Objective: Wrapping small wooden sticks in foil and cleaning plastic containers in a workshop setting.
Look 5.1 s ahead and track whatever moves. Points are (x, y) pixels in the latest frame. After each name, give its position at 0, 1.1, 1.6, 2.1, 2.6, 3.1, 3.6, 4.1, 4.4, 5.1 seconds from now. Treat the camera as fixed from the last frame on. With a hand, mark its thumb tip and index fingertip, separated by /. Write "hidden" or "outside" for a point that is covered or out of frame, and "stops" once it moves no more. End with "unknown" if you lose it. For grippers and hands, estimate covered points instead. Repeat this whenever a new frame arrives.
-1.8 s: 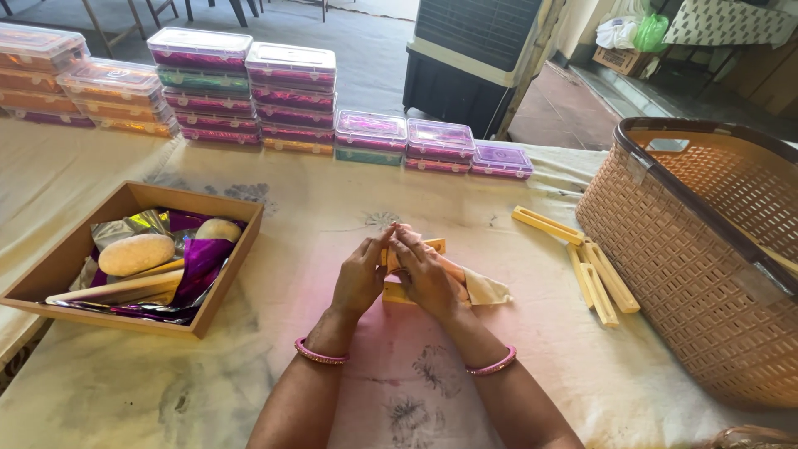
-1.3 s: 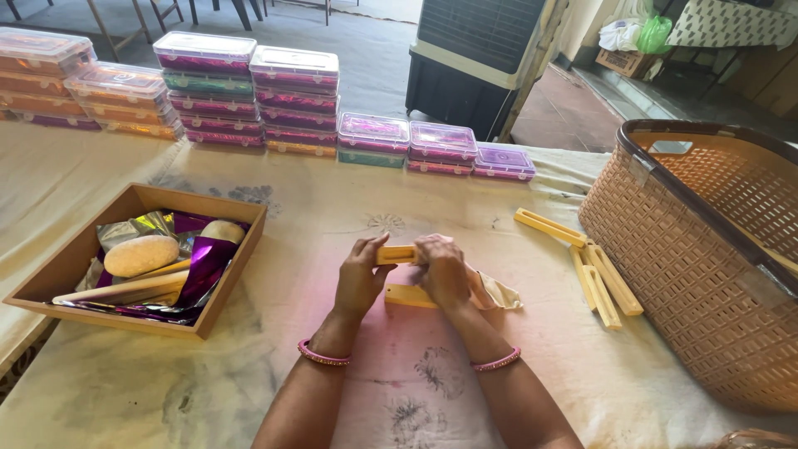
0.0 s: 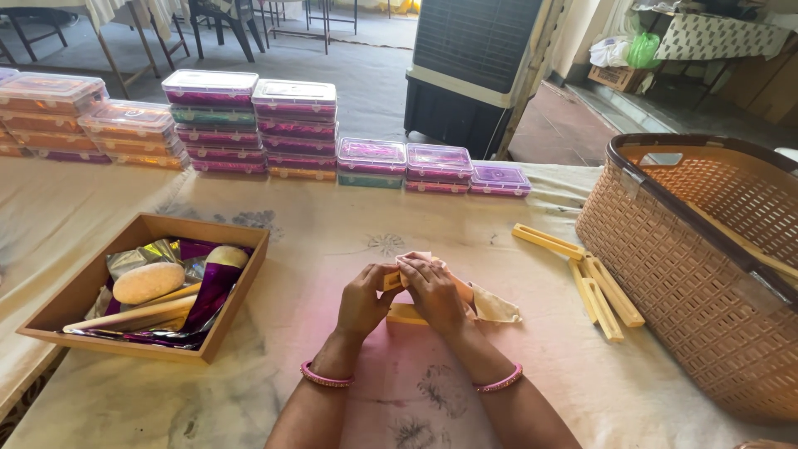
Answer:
slotted yellow wooden block: (397, 279) (397, 275) (394, 260) (375, 256) (387, 265) (400, 275) (394, 270) (389, 265) (392, 276) (389, 278)
pink cloth: (436, 269) (434, 268) (415, 261) (412, 283) (425, 279) (428, 277) (422, 279) (425, 278) (427, 263) (417, 260)
left hand: (403, 285)/(395, 266) (395, 288)/(383, 268) (380, 264)/(396, 268) (344, 259)/(383, 268) (369, 262)/(388, 252) (404, 288)/(397, 269) (382, 274)/(395, 274) (375, 265)/(388, 257) (385, 271)/(389, 258) (391, 275)/(395, 263)
right hand: (406, 282)/(400, 261) (427, 277)/(421, 258) (395, 292)/(395, 262) (380, 313)/(365, 304) (394, 296)/(383, 283) (440, 265)/(443, 239) (403, 293)/(393, 288) (389, 303)/(378, 296) (439, 265)/(430, 252) (403, 283)/(401, 262)

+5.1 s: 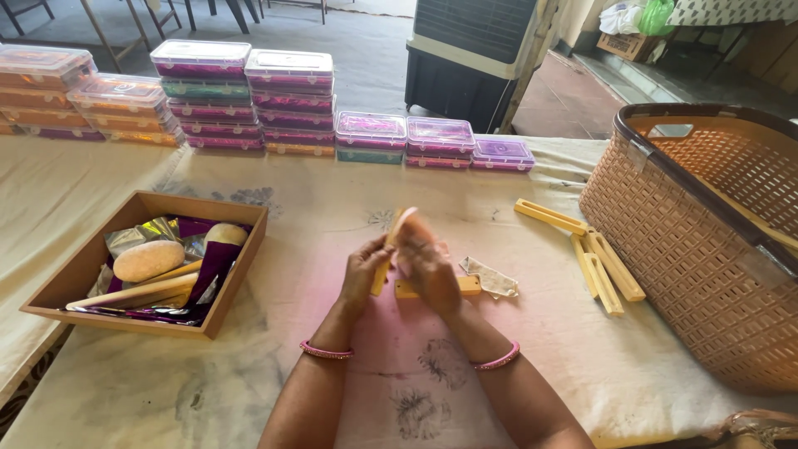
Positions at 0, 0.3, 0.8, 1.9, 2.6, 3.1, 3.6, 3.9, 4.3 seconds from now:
slotted yellow wooden block: (388, 252) (383, 248) (372, 243) (386, 244) (381, 248) (366, 240) (351, 254) stops
slotted yellow wooden block: (438, 287) (438, 287) (438, 287) (438, 287) (438, 287) (438, 287) (416, 285) (388, 262) (402, 259)
pink cloth: (415, 233) (412, 240) (410, 259) (402, 260) (391, 255) (418, 250) (479, 213) (404, 256) (399, 260)
left hand: (389, 249)/(394, 237) (366, 235)/(388, 241) (345, 232)/(375, 234) (378, 234)/(393, 235) (373, 236)/(391, 240) (373, 243)/(356, 231) (426, 290)/(422, 265) (405, 278)/(391, 226) (402, 275)/(389, 221)
right hand: (401, 257)/(399, 236) (400, 263)/(386, 249) (383, 282)/(368, 274) (399, 272)/(388, 259) (387, 283)/(380, 273) (415, 259)/(418, 248) (477, 234)/(479, 224) (412, 264)/(411, 250) (404, 270)/(402, 257)

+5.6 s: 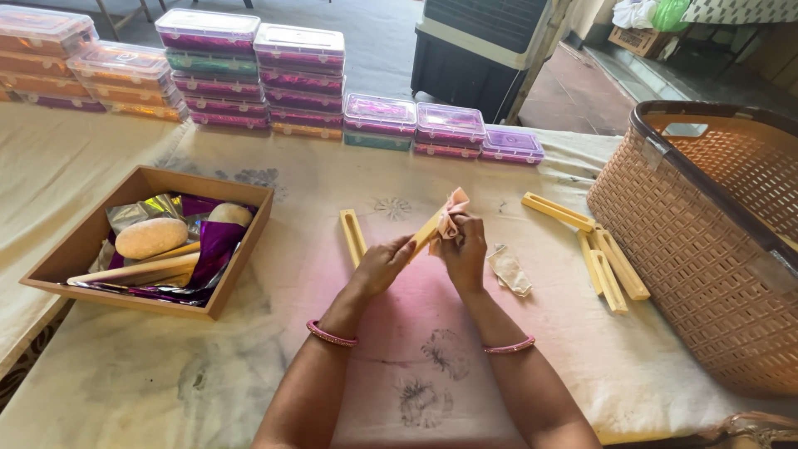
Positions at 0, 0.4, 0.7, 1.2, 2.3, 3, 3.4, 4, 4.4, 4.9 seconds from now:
slotted yellow wooden block: (426, 232) (423, 226) (429, 235) (434, 238) (428, 228) (430, 229) (435, 237) (441, 241) (421, 231) (436, 237)
pink cloth: (451, 217) (427, 244) (449, 237) (452, 240) (412, 268) (412, 269) (437, 250) (455, 242) (415, 267) (430, 255)
right hand: (439, 233)/(444, 221) (428, 238)/(439, 229) (451, 227)/(460, 222) (452, 228)/(461, 225) (414, 253)/(420, 248) (412, 255)/(418, 251) (444, 235)/(445, 232) (459, 228)/(466, 226) (420, 249)/(426, 242) (439, 234)/(447, 233)

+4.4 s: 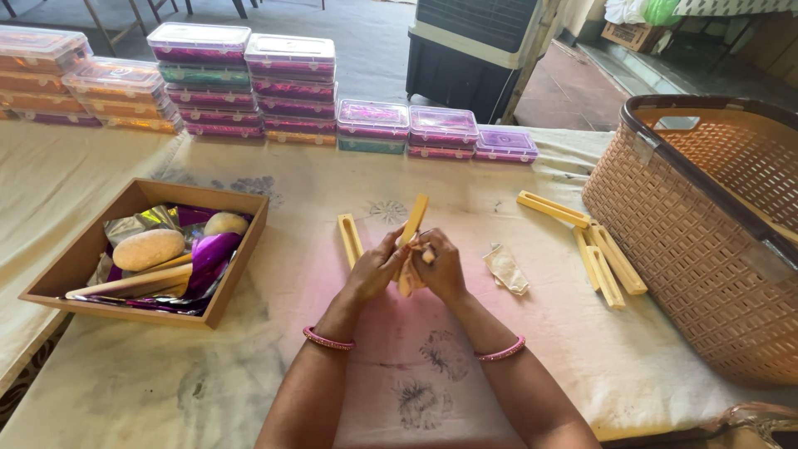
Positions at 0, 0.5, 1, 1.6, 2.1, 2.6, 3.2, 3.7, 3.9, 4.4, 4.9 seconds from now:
pink cloth: (410, 267) (425, 254) (404, 275) (410, 254) (433, 229) (415, 244) (411, 263) (408, 263) (405, 262) (404, 262) (414, 213)
left hand: (408, 245)/(403, 224) (410, 248)/(413, 231) (402, 242)/(407, 226) (406, 243)/(404, 223) (416, 258)/(409, 227) (405, 252)/(401, 221) (400, 240)/(404, 224) (395, 245)/(399, 228) (393, 245)/(396, 225) (393, 232)/(399, 232) (393, 238)/(404, 234)
right hand: (414, 249)/(420, 241) (433, 233)/(441, 232) (408, 252)/(412, 242) (419, 240)/(423, 230) (428, 234)/(438, 224) (408, 249)/(413, 233) (410, 243)/(418, 237) (407, 246)/(417, 241) (403, 246)/(415, 241) (405, 253)/(411, 241) (422, 238)/(424, 228)

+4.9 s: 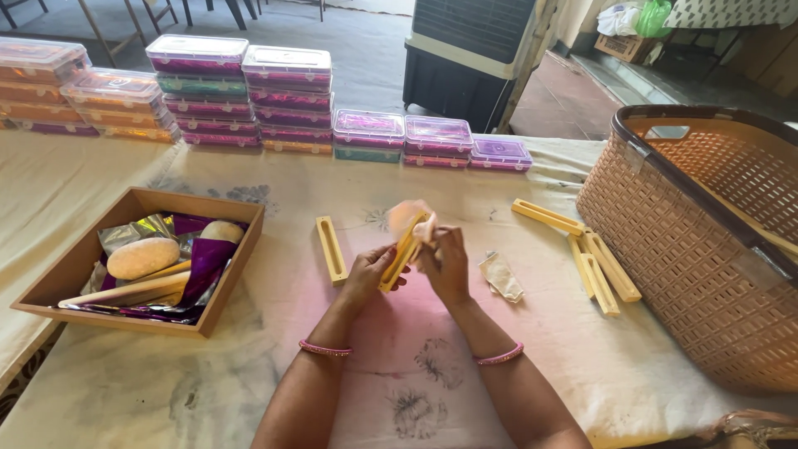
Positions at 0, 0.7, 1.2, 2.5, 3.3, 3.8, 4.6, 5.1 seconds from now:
pink cloth: (413, 223) (429, 228) (392, 264) (427, 230) (388, 257) (385, 261) (404, 242) (390, 250)
left hand: (392, 248)/(403, 244) (412, 262)/(405, 241) (372, 232)/(399, 237) (395, 247)/(407, 251) (378, 236)/(406, 251) stops
right hand: (421, 247)/(423, 238) (424, 241)/(433, 234) (389, 282)/(392, 271) (425, 242)/(426, 235) (398, 268)/(397, 258) (393, 274)/(390, 264) (406, 257)/(409, 247) (397, 268)/(397, 257)

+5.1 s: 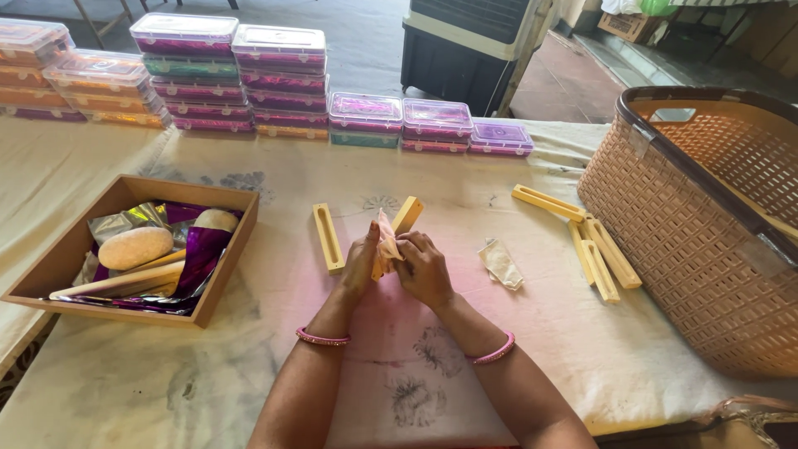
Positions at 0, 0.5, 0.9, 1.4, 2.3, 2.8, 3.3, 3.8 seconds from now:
pink cloth: (388, 238) (390, 239) (389, 230) (380, 247) (395, 227) (410, 221) (423, 216) (424, 216)
left hand: (371, 224)/(395, 244) (375, 223)/(397, 243) (373, 224)/(397, 242) (360, 226)/(395, 247) (373, 232)/(401, 245) (384, 229)/(405, 248) (397, 237)/(404, 242) (397, 237)/(404, 245)
right hand: (395, 257)/(395, 246) (397, 256)/(398, 243) (396, 253)/(388, 231) (390, 255)/(382, 246) (407, 244)/(397, 230) (418, 241)/(412, 223) (431, 235)/(428, 215) (428, 235)/(425, 217)

